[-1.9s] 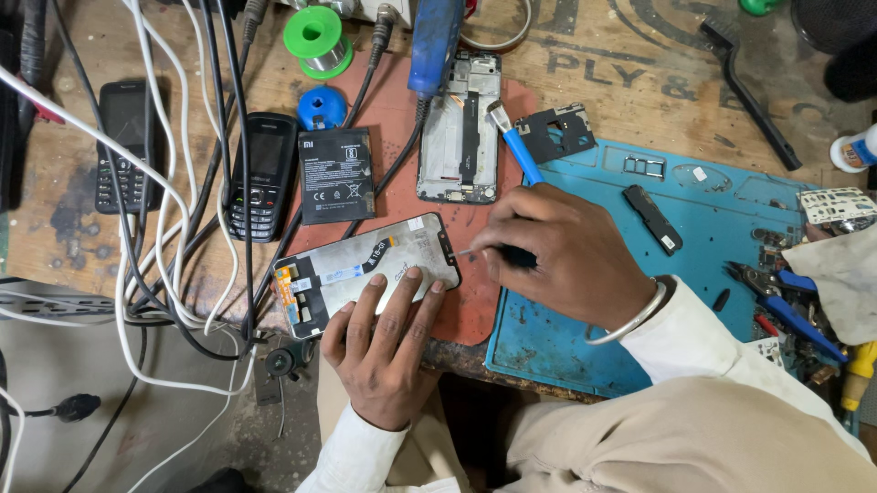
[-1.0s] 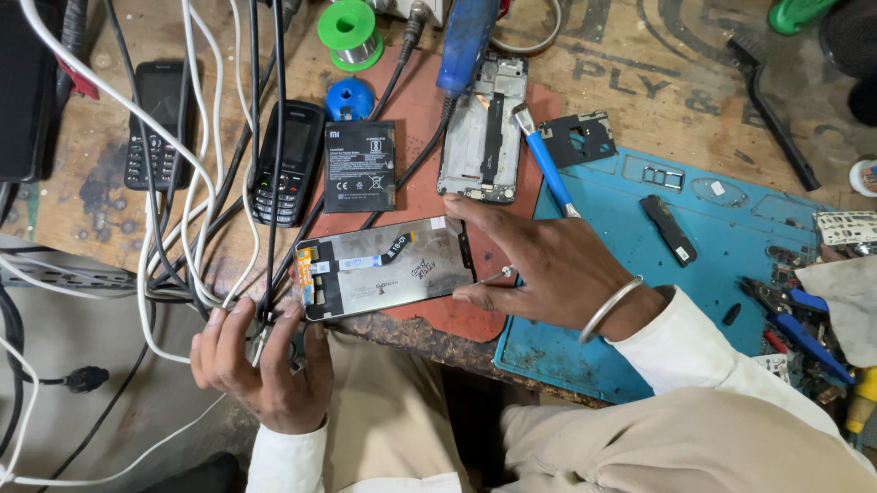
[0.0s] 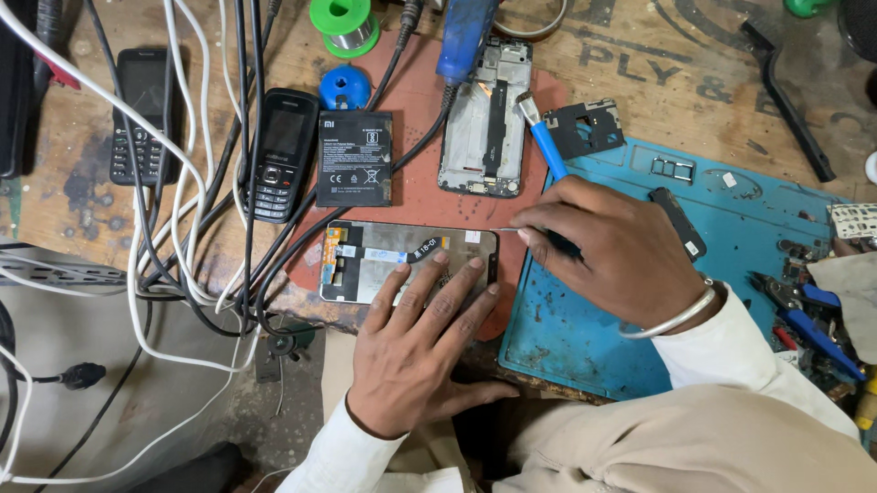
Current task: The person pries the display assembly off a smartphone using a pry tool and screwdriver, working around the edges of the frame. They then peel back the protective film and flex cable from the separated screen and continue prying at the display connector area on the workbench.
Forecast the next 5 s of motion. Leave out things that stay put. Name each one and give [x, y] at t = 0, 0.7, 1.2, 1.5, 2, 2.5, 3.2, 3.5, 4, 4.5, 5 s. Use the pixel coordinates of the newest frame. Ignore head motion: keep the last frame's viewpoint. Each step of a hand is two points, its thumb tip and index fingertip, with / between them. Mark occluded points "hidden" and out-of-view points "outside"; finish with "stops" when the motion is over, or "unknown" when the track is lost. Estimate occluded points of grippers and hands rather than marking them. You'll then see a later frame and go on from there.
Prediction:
right hand: [524, 243]/[524, 225] [529, 255]/[525, 241] [529, 255]/[527, 241] [532, 258]/[528, 244] [526, 246]/[534, 233] [527, 245]/[534, 233] [529, 249]/[530, 233] [528, 247]/[531, 232] [532, 249]/[531, 235] stops

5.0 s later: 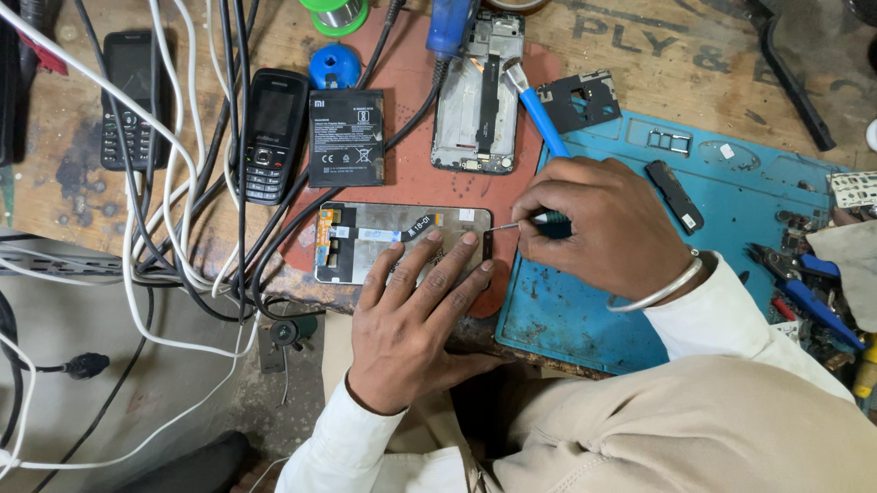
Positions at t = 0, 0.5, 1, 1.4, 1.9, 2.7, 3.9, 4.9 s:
smartphone display assembly with flex cable: [403, 245] [405, 246] [413, 248] [429, 247] [406, 233] [410, 230] stops
green precision screwdriver: [552, 222] [552, 233] [566, 212] [564, 214] [541, 266] [540, 279] stops
black film strip with cutouts: [344, 244] [346, 244] [354, 233] [398, 205] [386, 174] stops
left hand: [497, 359]/[488, 263] [497, 361]/[490, 264] [502, 354]/[492, 286] [500, 351]/[452, 348] [450, 309]/[439, 269] [460, 302]/[448, 268] stops
right hand: [524, 231]/[522, 218] [527, 247]/[526, 233] [532, 222]/[537, 202] [531, 220]/[521, 198] [512, 282]/[500, 269] [515, 294]/[507, 284] stops

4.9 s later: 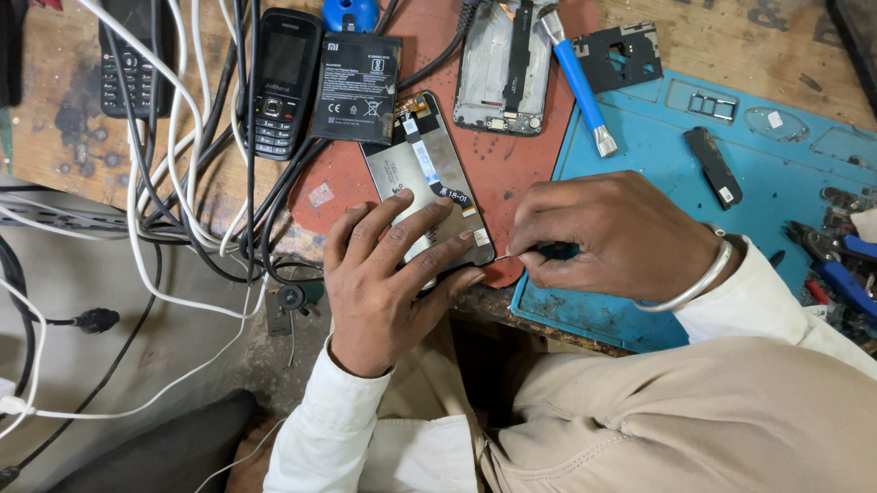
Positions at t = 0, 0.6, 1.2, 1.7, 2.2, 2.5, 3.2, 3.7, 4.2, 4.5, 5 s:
smartphone display assembly with flex cable: [425, 190] [423, 191] [432, 189] [440, 190] [448, 201] [448, 205] [444, 205] [446, 203] [451, 217] stops
green precision screwdriver: [556, 249] [556, 251] [556, 250] [551, 227] [560, 213] [574, 200] [613, 164] [646, 133] [583, 169] [569, 164] [594, 216]
black film strip with cutouts: [404, 129] [402, 129] [419, 127] [432, 128] [443, 141] [443, 145] [443, 143] [445, 142] [447, 156] stops
left hand: [478, 271]/[465, 236] [477, 272]/[464, 236] [475, 282]/[467, 245] [471, 287]/[469, 248] [476, 304]/[468, 268] [473, 303]/[465, 273] [485, 303]/[468, 239] [488, 300]/[470, 239] [496, 312]/[469, 244] stops
right hand: [532, 269]/[526, 252] [528, 266]/[527, 253] [527, 263]/[522, 249] [520, 230]/[515, 215] [528, 217]/[527, 199] [555, 159]/[537, 138] [564, 135]/[556, 109] [585, 128]/[570, 109] [536, 176]/[541, 146] [528, 167]/[532, 142] [526, 238]/[527, 209]

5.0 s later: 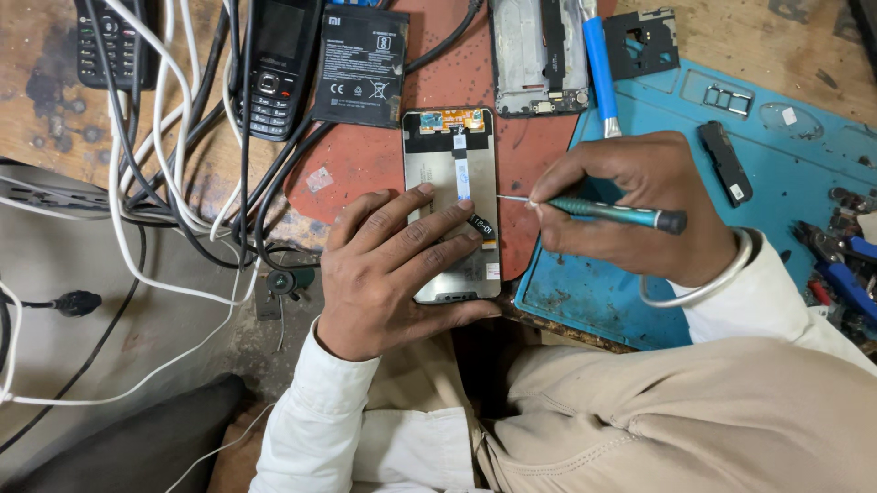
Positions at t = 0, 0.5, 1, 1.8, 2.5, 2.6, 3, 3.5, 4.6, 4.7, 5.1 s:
smartphone display assembly with flex cable: [451, 204] [453, 204] [453, 203] [451, 203] [449, 207] [447, 206] [478, 204] [508, 174] [518, 173] [518, 174] [525, 171]
green precision screwdriver: [600, 210] [602, 189] [609, 217] [582, 163] [593, 154] [603, 133] [616, 138] [580, 131] [529, 116] [520, 118] [502, 125]
black film strip with cutouts: [448, 141] [449, 140] [451, 141] [445, 133] [465, 131] [456, 133] [410, 171] [449, 188] [459, 189] stops
left hand: [493, 305]/[469, 236] [493, 302]/[470, 235] [493, 303]/[470, 236] [498, 304]/[455, 175] [441, 116]/[443, 97] [429, 110]/[430, 94] [365, 140]/[350, 118] [418, 188]/[369, 132] [472, 230]/[426, 212] [471, 229]/[425, 213] [472, 233]/[427, 206]
right hand: [530, 230]/[531, 201] [542, 202]/[545, 175] [549, 240]/[549, 212] [549, 179]/[545, 142] [525, 208]/[552, 165] [530, 193]/[563, 155] [543, 176]/[587, 141] [522, 234]/[563, 139] [516, 204]/[514, 121] [515, 213]/[505, 122] [495, 215]/[485, 129]

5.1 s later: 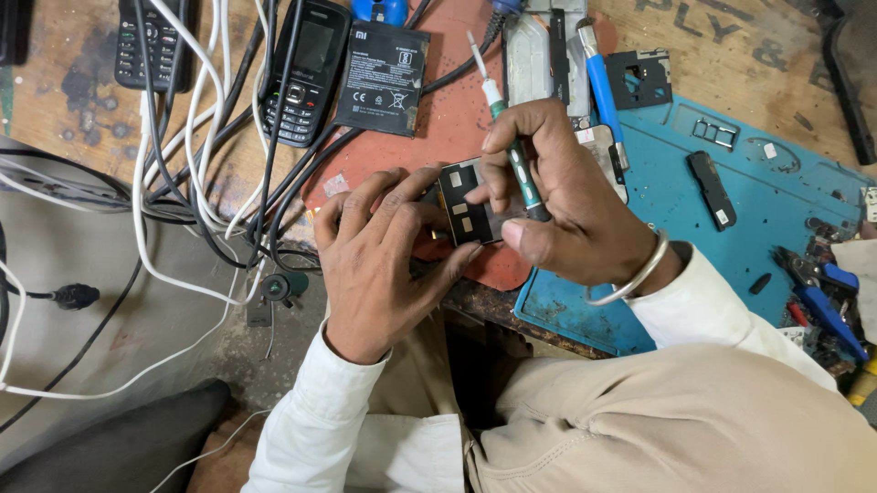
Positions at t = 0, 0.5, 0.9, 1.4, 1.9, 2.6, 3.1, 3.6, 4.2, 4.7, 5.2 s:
green precision screwdriver: [511, 144] [557, 121] [538, 125] [517, 120] [500, 139] [573, 108] [546, 126] [546, 121] stops
black film strip with cutouts: [463, 204] [463, 207] [465, 206] [465, 206] [468, 213] [466, 213] [466, 212] [465, 208] [467, 219] [469, 217] [482, 210]
silver smartphone frame: [547, 68] [566, 49] [582, 38] stops
blue-handled pry tool with brush: [602, 96] [624, 61] [673, 88] stops
left hand: [474, 245]/[433, 217] [471, 247]/[437, 212] [474, 247]/[442, 201] [474, 247]/[441, 193] [472, 248]/[441, 200] [486, 245]/[466, 168] [484, 248]/[453, 188] [483, 244]/[456, 177] [443, 188]/[444, 185] [444, 184]/[428, 185] [396, 337]/[399, 315]
right hand: [501, 226]/[494, 148] [509, 188]/[559, 122] [530, 202]/[535, 99] [525, 235]/[498, 112] [526, 287]/[487, 139] [541, 149]/[554, 134] [500, 196]/[522, 127] [494, 193]/[520, 120] [487, 192]/[516, 123] stops

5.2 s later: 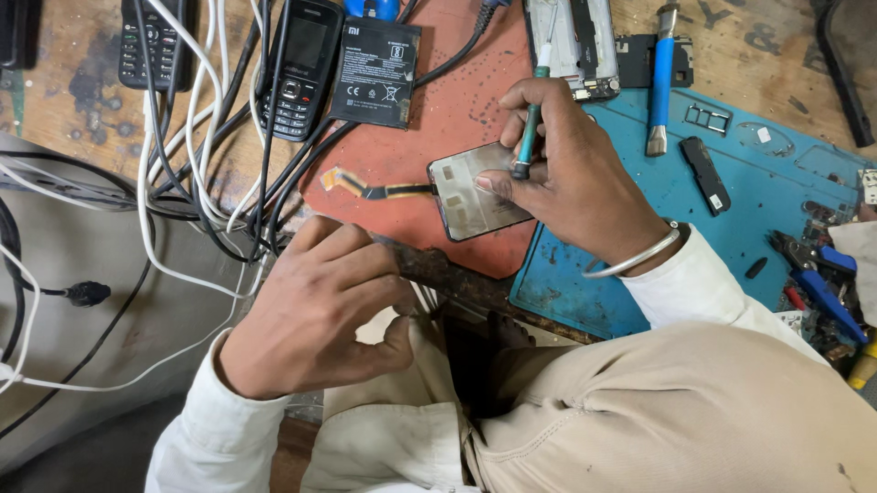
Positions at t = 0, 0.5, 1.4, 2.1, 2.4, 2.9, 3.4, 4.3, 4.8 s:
green precision screwdriver: [534, 110] [582, 115] [607, 97] [618, 131] [613, 144] [636, 137] [541, 102] [541, 216] [538, 173]
black film strip with cutouts: [477, 201] [492, 191] [488, 130] [527, 167] [527, 179] [540, 153] [488, 100] [496, 96] [496, 96]
left hand: [395, 327]/[397, 305] [432, 218]/[427, 204] [402, 202]/[379, 202] [409, 204]/[396, 204] [410, 204]/[398, 204] [409, 204]/[398, 207] [412, 202]/[402, 202] [430, 208]/[413, 186] [435, 221]/[417, 197]
right hand: [480, 182]/[508, 108] [546, 167]/[569, 101] [533, 127]/[584, 100] [551, 152]/[588, 133] [546, 169]/[590, 141] [565, 138]/[610, 127] [501, 104]/[536, 81] [527, 251]/[503, 216] [527, 197]/[519, 155]

